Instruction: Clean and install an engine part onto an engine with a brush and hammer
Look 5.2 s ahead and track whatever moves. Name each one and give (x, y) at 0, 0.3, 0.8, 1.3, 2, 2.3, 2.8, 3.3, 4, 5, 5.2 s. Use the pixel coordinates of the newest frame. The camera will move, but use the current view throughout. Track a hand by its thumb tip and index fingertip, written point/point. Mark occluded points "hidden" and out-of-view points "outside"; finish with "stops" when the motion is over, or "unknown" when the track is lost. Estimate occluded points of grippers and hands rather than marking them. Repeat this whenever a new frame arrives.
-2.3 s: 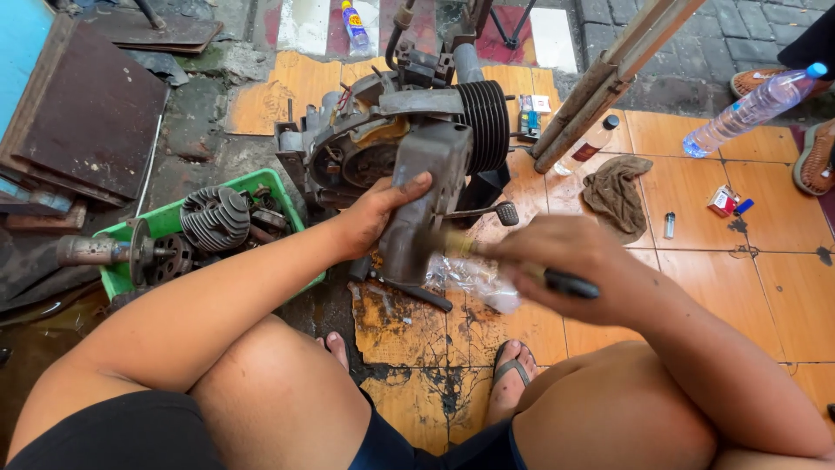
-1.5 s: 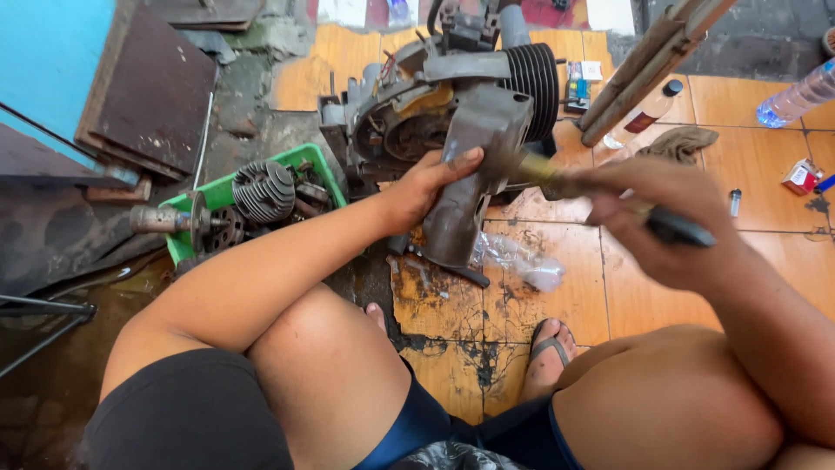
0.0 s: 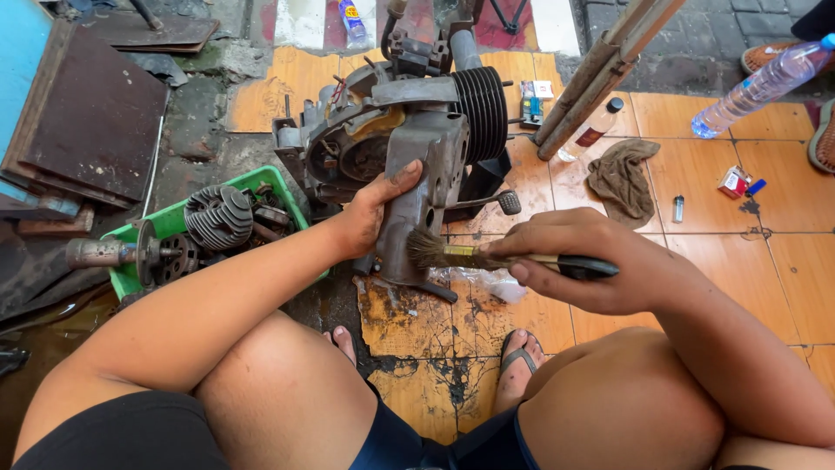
grey metal housing cover: (420, 196) (423, 201) (424, 198) (420, 202) (315, 278) (257, 265) (250, 271) stops
black-handled paintbrush: (509, 258) (522, 245) (529, 209) (511, 234) (432, 237) (415, 280) (430, 306) (416, 298) (264, 236) (228, 184) (202, 161)
finned cylinder head: (218, 217) (218, 217) (218, 217) (218, 217) (218, 217) (218, 217) (218, 217) (218, 220) (232, 223) (196, 223) (172, 215)
left hand: (414, 167)/(437, 161) (412, 174)/(435, 175) (412, 171)/(436, 175) (425, 175)/(442, 172) (344, 273)/(329, 265) (286, 271)/(269, 242) (256, 293)/(259, 259) (241, 236)/(206, 194) (228, 208)/(193, 192) (202, 217)/(201, 224) (190, 218)/(187, 214)
right hand: (518, 272)/(486, 254) (526, 255)/(501, 243) (539, 223)/(523, 203) (510, 236)/(491, 227) (428, 251)/(415, 236) (410, 290)/(403, 286) (450, 307)/(441, 313) (432, 306)/(424, 305) (277, 270)/(281, 261) (214, 220)/(222, 201) (202, 220)/(205, 199)

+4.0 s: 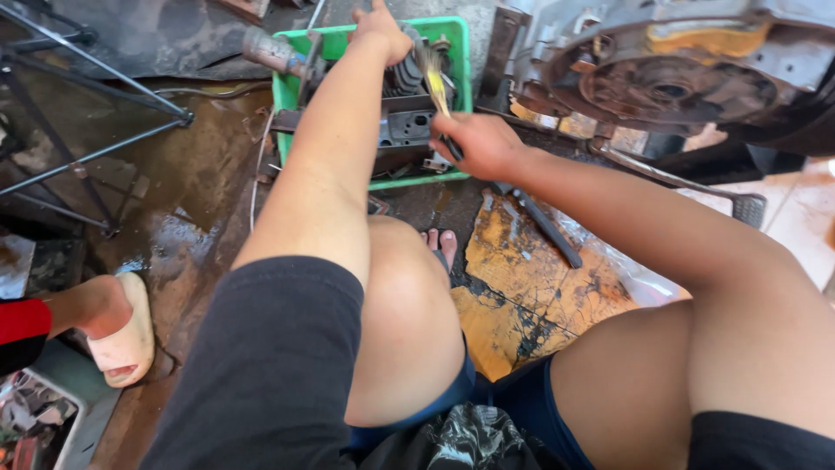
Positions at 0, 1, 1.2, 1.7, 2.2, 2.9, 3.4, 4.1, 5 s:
black-handled paintbrush: (438, 98) (425, 11) outside outside hidden hidden hidden outside hidden
finned cylinder head: (404, 63) (382, 51) (372, 32) hidden outside outside outside outside outside
left hand: (402, 41)/(373, 3) (375, 40)/(368, 48) (366, 38)/(365, 31) (795, 162)/outside outside outside outside outside (805, 128)/outside
right hand: (434, 144)/(443, 136) (392, 53)/(410, 31) (388, 49)/(402, 23) unknown

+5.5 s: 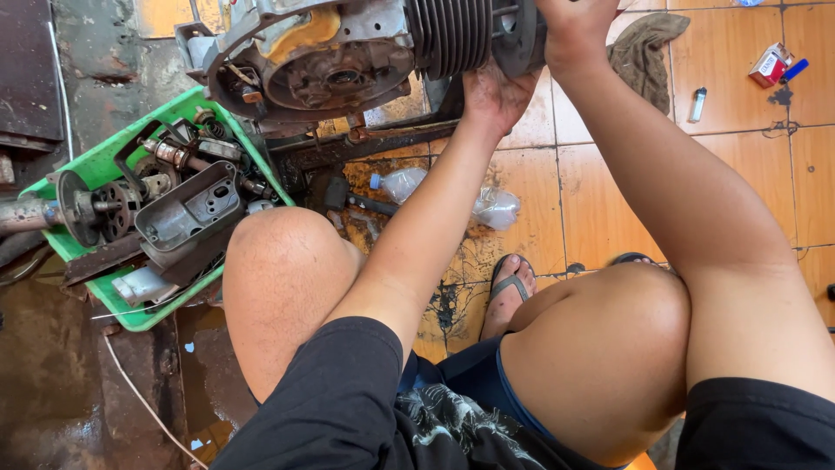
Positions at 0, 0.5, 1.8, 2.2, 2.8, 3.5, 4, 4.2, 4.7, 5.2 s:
finned cylinder head: (521, 29) (519, 7) outside (533, 3) outside outside outside outside (536, 42) (538, 35)
left hand: (478, 26)/(510, 9) (485, 32)/(510, 14) (492, 21)/(521, 7) (494, 26)/(521, 6) (493, 42)/(508, 26) (494, 36)/(506, 14) (498, 35)/(513, 10) (499, 44)/(522, 25) (506, 77)/(528, 62) (500, 78)/(522, 64)

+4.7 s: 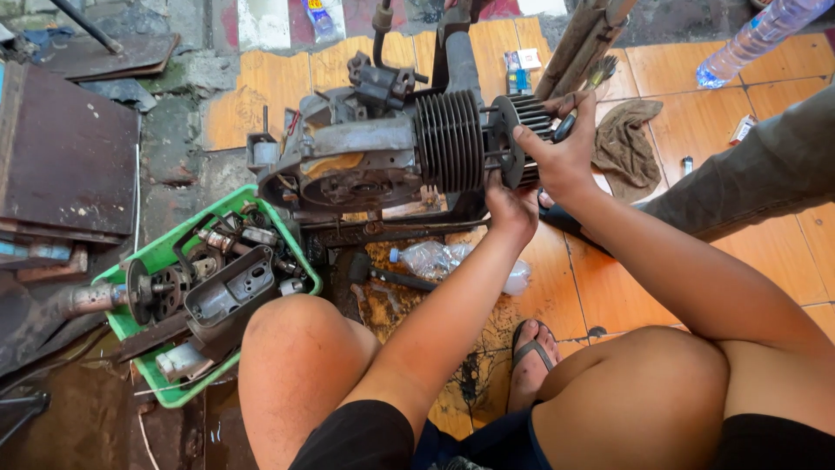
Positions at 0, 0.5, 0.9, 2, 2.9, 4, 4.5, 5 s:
black-handled paintbrush: (582, 98) (591, 105) (587, 95) (577, 126) (567, 203) (580, 234) (617, 166) (610, 155)
finned cylinder head: (519, 138) (521, 134) (515, 132) (513, 166) (503, 232) (530, 268) (566, 212) (561, 204)
scooter engine block with finned cylinder: (369, 150) (369, 150) (369, 150) (366, 162) (359, 187) (378, 204) (404, 178) (410, 179)
left hand: (501, 165)/(518, 152) (497, 165)/(514, 153) (493, 167)/(508, 154) (495, 191)/(496, 176) (472, 243)/(496, 243) (557, 294)/(527, 221) (566, 260)/(572, 173) (562, 254)/(567, 170)
right hand: (520, 123)/(561, 112) (525, 118)/(567, 109) (519, 116)/(561, 108) (522, 141)/(553, 138) (526, 245)/(551, 212) (537, 264)/(562, 237) (582, 191)/(598, 180) (576, 185)/(595, 173)

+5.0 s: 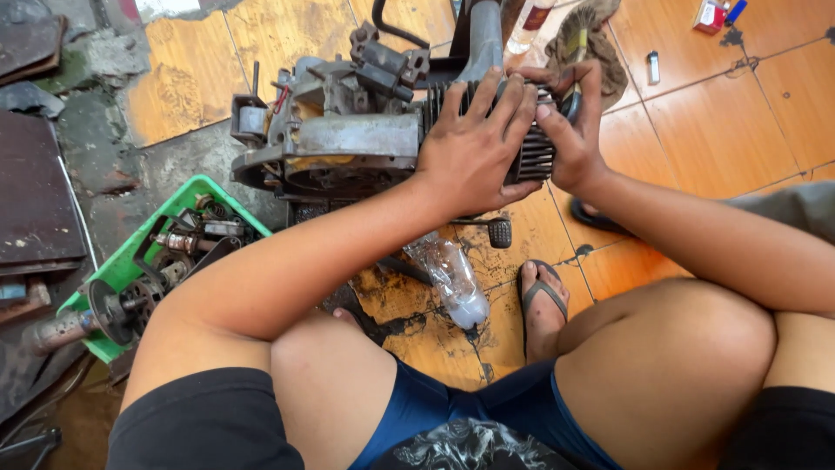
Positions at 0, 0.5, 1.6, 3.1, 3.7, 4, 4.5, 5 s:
black-handled paintbrush: (575, 65) (571, 74) (536, 145) (581, 252) (610, 199) (623, 169) (593, 189) (595, 197)
finned cylinder head: (528, 133) (526, 133) (509, 125) hidden (544, 136) stops
black rubber mallet: (404, 269) (404, 269) (386, 270) (584, 277) (614, 171) (657, 141) (626, 175) (620, 167)
left hand: (538, 186)/(530, 92) (538, 185)/(529, 91) (373, 281)/(396, 263) (580, 220)/(606, 197) (572, 185)/(573, 85) (565, 195)/(557, 87) (567, 194)/(548, 77) (567, 187)/(560, 83)
right hand: (541, 108)/(561, 90) (541, 105)/(560, 90) (475, 231)/(504, 223) (546, 263)/(562, 254) (587, 200)/(617, 189) (599, 175)/(618, 167) (582, 202)/(589, 194) (577, 206)/(596, 205)

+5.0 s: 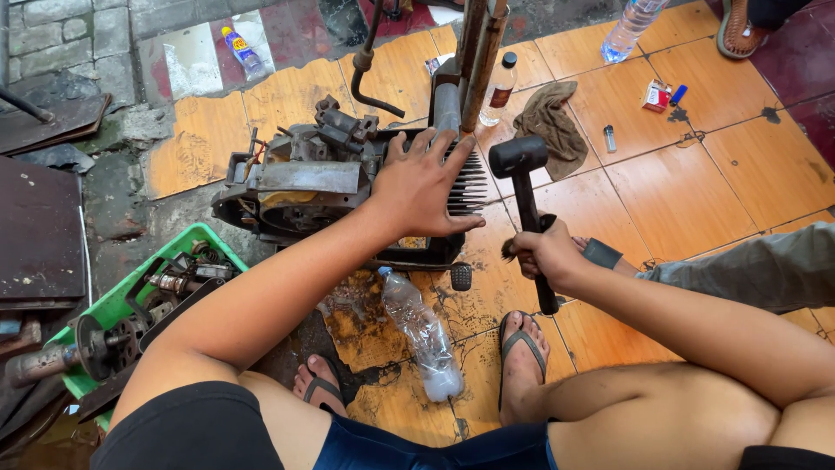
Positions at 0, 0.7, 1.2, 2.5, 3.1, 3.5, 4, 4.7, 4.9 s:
black-handled paintbrush: (527, 238) (517, 257) (554, 214) (528, 242) (516, 252) (504, 263) (509, 251) (532, 215) (547, 212)
black rubber mallet: (527, 206) (529, 223) (558, 182) (534, 222) (533, 231) (505, 254) (512, 239) (531, 195) (558, 190)
left hand: (484, 223)/(472, 141) (470, 244)/(476, 137) (460, 253)/(458, 128) (440, 253)/(446, 132) (433, 251)/(457, 139) (441, 246)/(461, 149) (456, 240)/(462, 149) (471, 234)/(455, 139) (470, 234)/(455, 141)
right hand: (513, 246)/(528, 245) (518, 250)/(527, 258) (535, 228)/(547, 224) (527, 252)/(538, 252) (526, 252)/(535, 251) (496, 276)/(507, 261) (502, 264)/(513, 249) (516, 241)/(530, 221) (528, 226)/(548, 223)

